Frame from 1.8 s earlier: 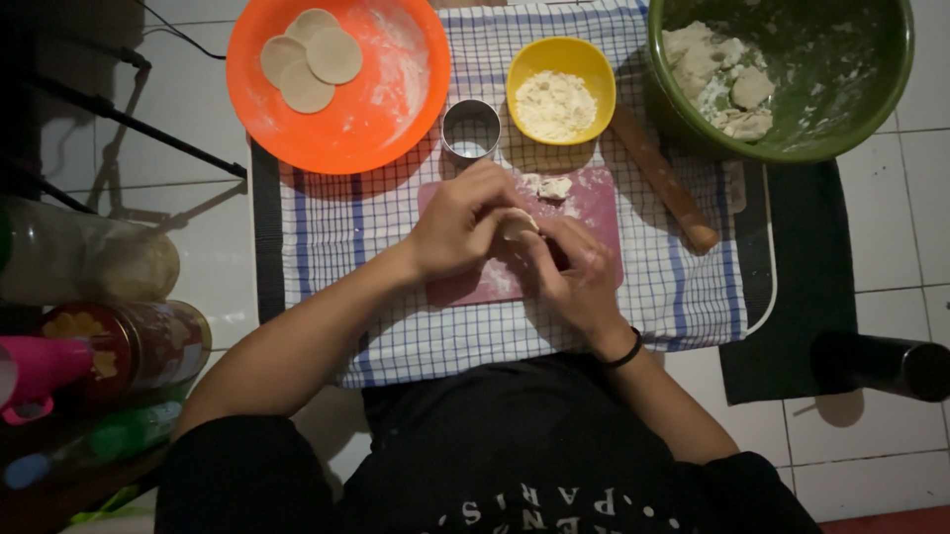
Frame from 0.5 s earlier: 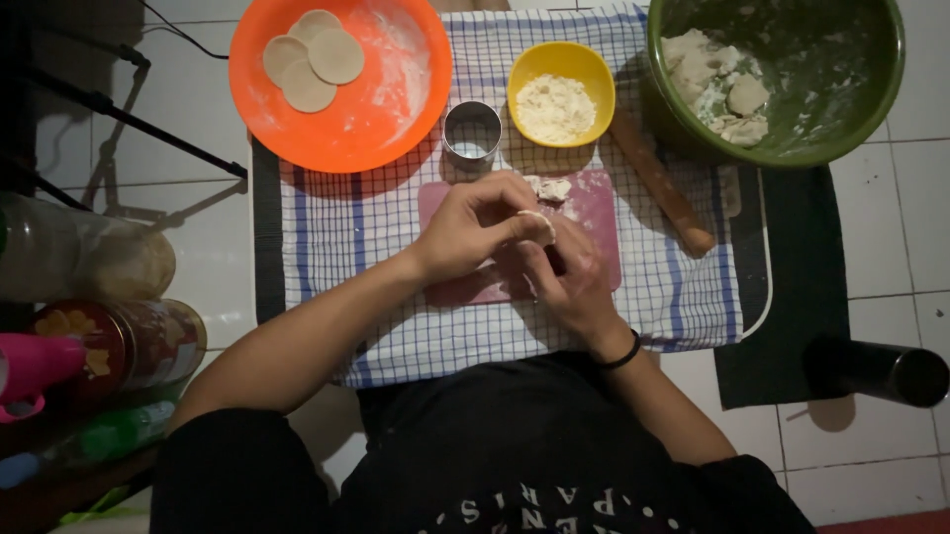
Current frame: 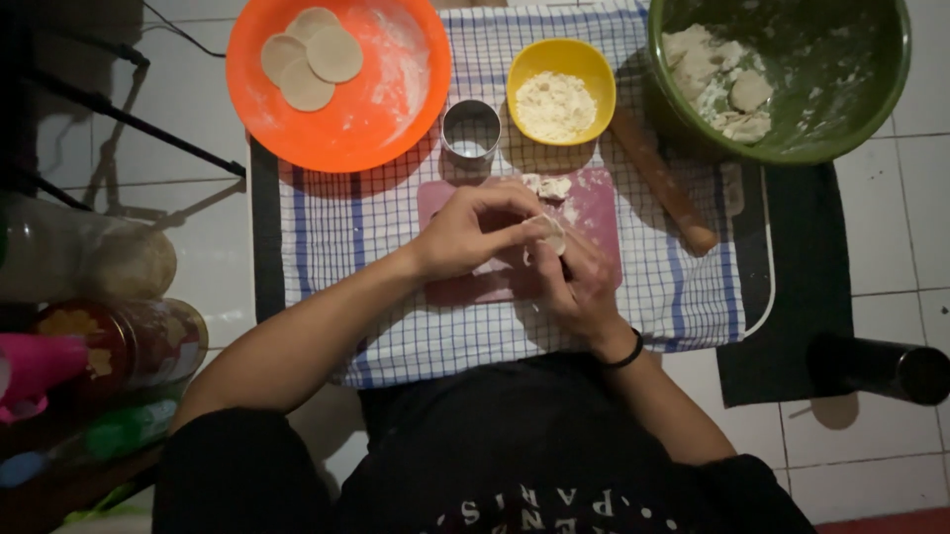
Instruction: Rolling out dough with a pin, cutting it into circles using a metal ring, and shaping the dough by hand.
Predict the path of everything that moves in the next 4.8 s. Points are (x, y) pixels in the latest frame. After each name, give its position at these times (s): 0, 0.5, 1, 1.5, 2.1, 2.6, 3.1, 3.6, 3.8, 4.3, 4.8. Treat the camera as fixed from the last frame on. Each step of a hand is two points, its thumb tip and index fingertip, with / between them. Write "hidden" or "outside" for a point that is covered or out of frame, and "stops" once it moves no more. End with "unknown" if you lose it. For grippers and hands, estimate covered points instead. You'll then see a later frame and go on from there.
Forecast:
pale dough piece: (546, 234) (541, 239) (546, 218) (533, 225) (527, 233) (525, 228) (535, 211) (532, 219) (531, 218) (533, 229) (542, 219)
left hand: (541, 236)/(544, 228) (542, 238)/(546, 237) (550, 214)/(553, 211) (545, 217)/(549, 205) (534, 229)/(539, 213) (533, 213)/(532, 204) (535, 199)/(537, 181) (535, 221)/(537, 207) (535, 219)/(531, 212) (542, 227)/(534, 227) (547, 216)/(544, 216)
right hand: (538, 247)/(529, 253) (524, 248)/(534, 273) (540, 226)/(539, 244) (543, 225)/(537, 248) (535, 229)/(529, 255) (514, 238)/(524, 246) (543, 227)/(532, 223) (536, 226)/(527, 231) (521, 231)/(524, 234) (528, 237)/(529, 250) (527, 237)/(534, 236)

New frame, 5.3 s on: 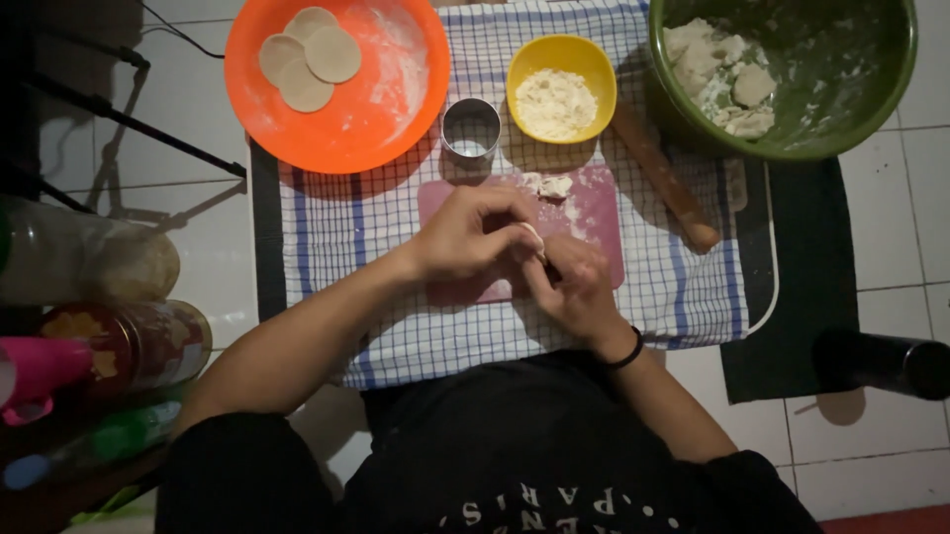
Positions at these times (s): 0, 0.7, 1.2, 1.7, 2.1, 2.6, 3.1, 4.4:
pale dough piece: (533, 240) (533, 228) (505, 200) (511, 218) (507, 218) (510, 208) (519, 201) (538, 192)
small floury dough scrap: (554, 185) (554, 185) (554, 185) (559, 195) (567, 189) (551, 209) (529, 198) hidden
left hand: (538, 244)/(537, 240) (543, 235)/(543, 220) (518, 207)/(527, 163) (517, 210)/(529, 184) (508, 203)/(519, 186) (507, 188)/(519, 176) (520, 188)/(527, 176) (534, 188)/(536, 173)
right hand: (526, 250)/(542, 277) (526, 244)/(527, 251) (543, 235)/(549, 218) (550, 209)/(564, 186) (562, 203)/(574, 188) (549, 224)/(557, 204) (519, 217)/(526, 203) (531, 206)/(542, 181)

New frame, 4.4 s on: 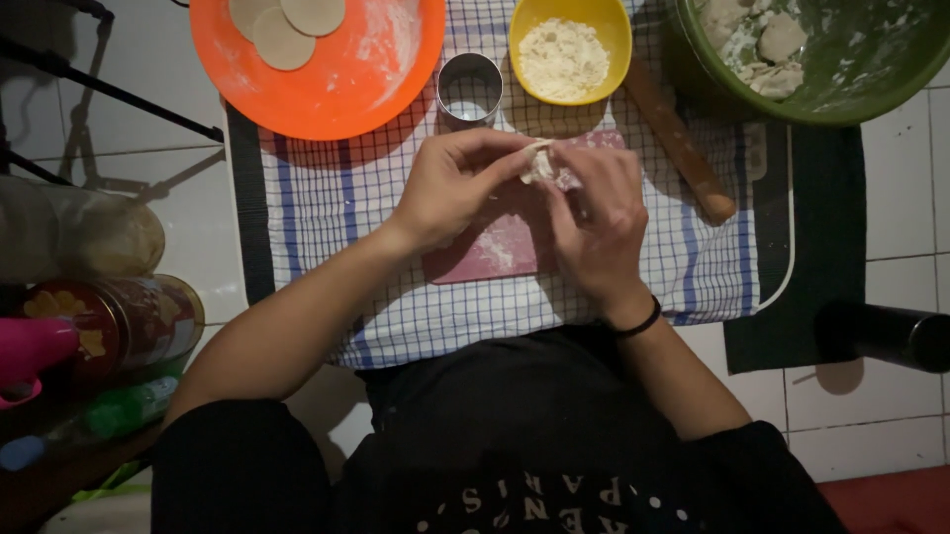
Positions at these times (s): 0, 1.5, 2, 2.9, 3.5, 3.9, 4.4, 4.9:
pale dough piece: (539, 162) (542, 179) (543, 193) (550, 200) (551, 184) (552, 192) stops
left hand: (535, 158)/(537, 140) (548, 198)/(546, 155) (548, 189)/(552, 168) (546, 192)/(551, 168) (552, 198)/(555, 170) (545, 189)/(553, 196) (552, 209)/(555, 179) (547, 195)/(548, 191)
right hand: (532, 177)/(544, 150) (552, 172)/(557, 160) (539, 193)/(547, 174) (546, 204)/(560, 183) (547, 190)/(553, 172) (548, 191)/(554, 185) (566, 180)/(561, 176) (554, 192)/(556, 189)

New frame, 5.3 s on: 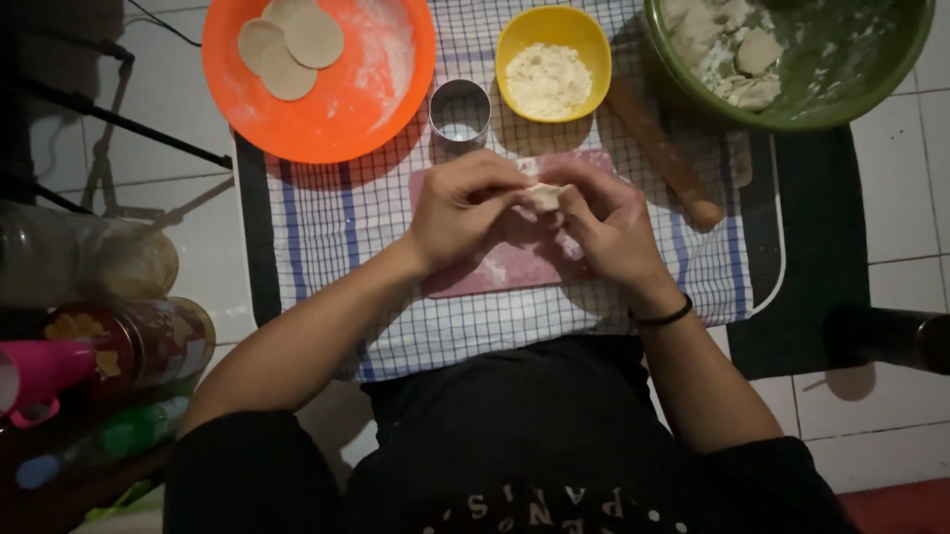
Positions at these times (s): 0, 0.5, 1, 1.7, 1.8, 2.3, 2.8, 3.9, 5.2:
pale dough piece: (543, 197) (598, 180) (640, 172) (647, 168) (644, 167) (642, 170) (628, 173) (511, 193) (515, 192)
left hand: (531, 193)/(534, 190) (533, 173)/(544, 150) (552, 223)/(561, 160) (551, 275)/(571, 230) (567, 261)/(588, 207) (514, 267)/(507, 203) (584, 271)/(584, 202) (514, 197)/(530, 174) (522, 194)/(535, 170)
right hand: (559, 193)/(548, 169) (602, 159)/(576, 166) (682, 144)/(627, 139) (652, 165)/(651, 122) (650, 164)/(651, 121) (631, 166)/(630, 144) (620, 168)/(622, 144) (591, 80)/(592, 63) (577, 61)/(573, 60)

